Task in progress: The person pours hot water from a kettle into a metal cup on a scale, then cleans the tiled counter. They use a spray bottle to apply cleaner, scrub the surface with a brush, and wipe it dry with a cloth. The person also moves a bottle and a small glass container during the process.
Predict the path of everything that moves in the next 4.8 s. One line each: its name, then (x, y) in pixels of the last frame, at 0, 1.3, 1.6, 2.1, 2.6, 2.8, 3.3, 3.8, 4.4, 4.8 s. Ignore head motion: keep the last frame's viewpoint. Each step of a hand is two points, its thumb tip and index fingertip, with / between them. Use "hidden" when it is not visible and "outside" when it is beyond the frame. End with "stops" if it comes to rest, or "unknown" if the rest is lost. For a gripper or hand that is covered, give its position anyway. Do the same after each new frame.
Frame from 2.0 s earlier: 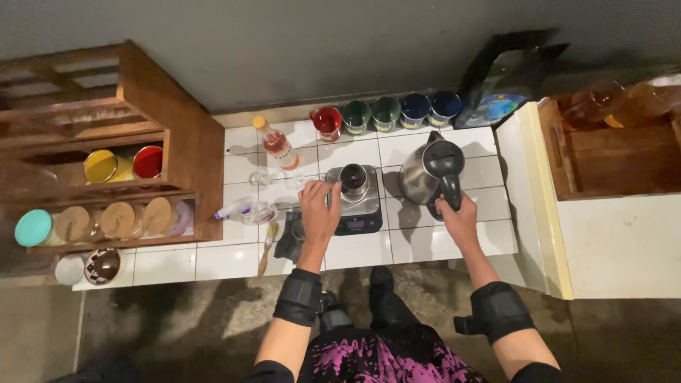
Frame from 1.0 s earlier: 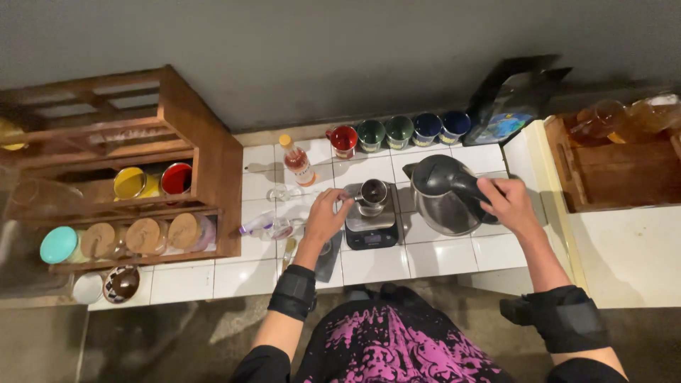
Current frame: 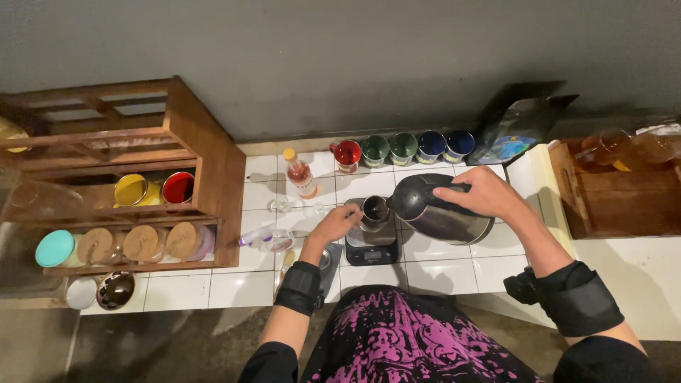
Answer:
right hand: (439, 195)/(459, 199) (422, 189)/(452, 188) (418, 189)/(448, 188) (418, 194)/(450, 196) (422, 194)/(453, 196) (422, 192)/(452, 191) (417, 194)/(450, 193) (419, 197)/(455, 197) (421, 191)/(455, 191) (417, 191)/(450, 191)

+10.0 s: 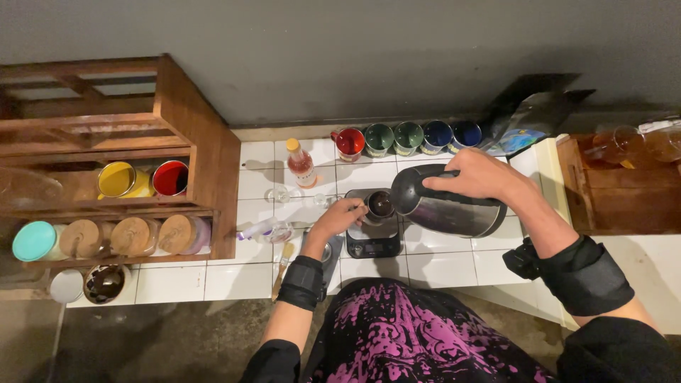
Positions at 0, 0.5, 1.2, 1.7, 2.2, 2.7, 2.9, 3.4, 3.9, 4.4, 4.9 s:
left hand: (366, 208)/(363, 217) (366, 208)/(362, 216) (367, 208)/(363, 217) (367, 206)/(362, 216) (367, 208)/(363, 217) (367, 206)/(362, 216) (366, 208)/(362, 217) (367, 207)/(363, 216) (364, 207)/(361, 212) (345, 202)/(343, 203) (327, 239)/(317, 229)
right hand: (429, 186)/(463, 186) (431, 187)/(468, 186) (429, 187)/(465, 190) (431, 185)/(464, 185) (429, 187)/(463, 189) (431, 186)/(465, 186) (430, 186)/(463, 184) (428, 188)/(463, 188) (459, 196)/(471, 208) (490, 202)/(486, 217) (477, 202)/(470, 218)

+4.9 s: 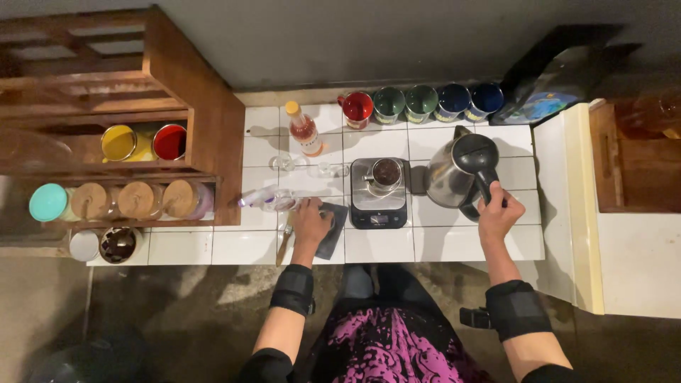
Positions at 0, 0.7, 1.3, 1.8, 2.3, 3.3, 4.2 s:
steel electric kettle with black lid and handle: (463, 170) (463, 170) (469, 172) (469, 172) (469, 172) (487, 186) (490, 200)
small round metal lid: (327, 219) (329, 219) (361, 183) (395, 174) (393, 175) (386, 175) (386, 175)
left hand: (330, 214)/(320, 203) (328, 220)/(325, 213) (380, 188)/(354, 185) (403, 187)/(391, 176) (404, 191)/(391, 156) (479, 211)/(464, 167) (479, 230)/(460, 187)
right hand: (496, 180)/(487, 198) (493, 187)/(497, 187) (437, 181)/(448, 166) (413, 188)/(413, 167) (414, 186)/(412, 169) (491, 213)/(497, 179) (521, 222)/(539, 174)

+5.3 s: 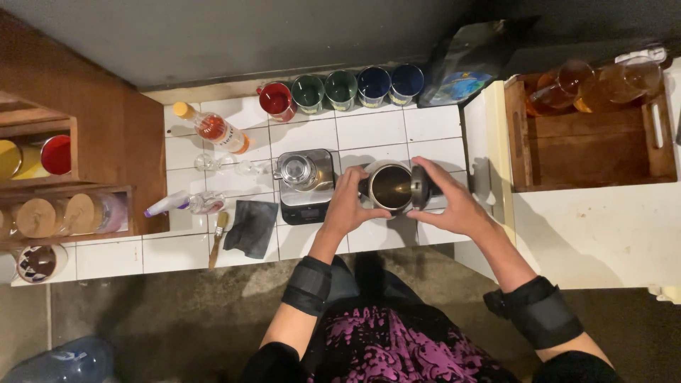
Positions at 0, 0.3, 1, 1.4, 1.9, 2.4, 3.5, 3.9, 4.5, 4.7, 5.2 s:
steel electric kettle with black lid and handle: (392, 186) (386, 187) (409, 181) (431, 171) (419, 171) (427, 165) stops
dark grey cloth: (251, 228) (251, 228) (251, 228) (251, 228) (251, 228) (251, 228) (251, 228) (251, 221) (268, 210) (244, 207) (245, 199)
small clear glass: (250, 168) (250, 168) (250, 168) (250, 168) (250, 168) (250, 168) (225, 168) (228, 199) (245, 222) (239, 217) hidden
left hand: (391, 218)/(367, 175) (387, 215)/(365, 172) (405, 207)/(388, 155) (412, 185)/(407, 162) (370, 191)/(365, 195) (274, 219)/(274, 215) (191, 230)/(187, 228) (226, 226)/(209, 212) (243, 225)/(238, 211) (218, 213)/(215, 201) (222, 214)/(214, 183)
right hand: (410, 217)/(415, 157) (389, 217)/(390, 169) (424, 210)/(446, 176) (430, 199)/(460, 174) (417, 188)/(420, 191) (302, 223)/(304, 222) (219, 169)/(221, 165) (222, 194)/(228, 192) (241, 215)/(243, 213) (237, 210)/(239, 210) (223, 204)/(222, 200)

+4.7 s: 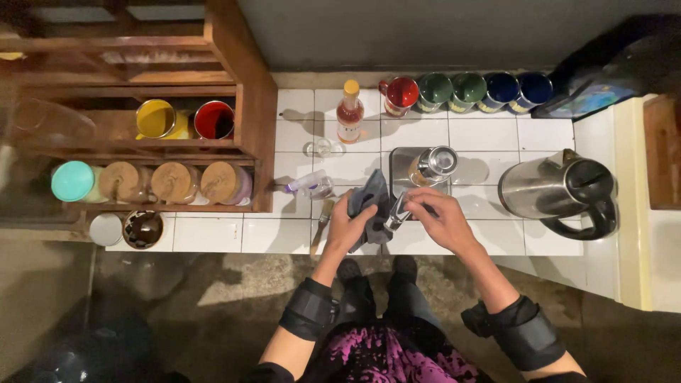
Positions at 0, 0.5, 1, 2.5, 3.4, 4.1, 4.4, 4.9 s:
dark grey cloth: (371, 206) (406, 198) (422, 202) (480, 213) (475, 208) (461, 198) (456, 216) (424, 241)
small clear glass: (397, 214) hidden hidden hidden hidden (517, 214) (499, 227) (481, 214)
left hand: (374, 208)/(367, 195) (429, 207)/(412, 176) (461, 229)/(453, 202) (535, 239)/(527, 210) (532, 214)/(510, 201) (493, 176)/(477, 196) (490, 209)/(462, 214) (454, 233)/(431, 241)
right hand: (410, 206)/(406, 206) (428, 197)/(427, 193) (457, 209)/(452, 206) (531, 215)/(524, 210) (530, 207)/(521, 202) (527, 232)/(529, 221) (516, 241)/(515, 232) (483, 221)/(479, 216)

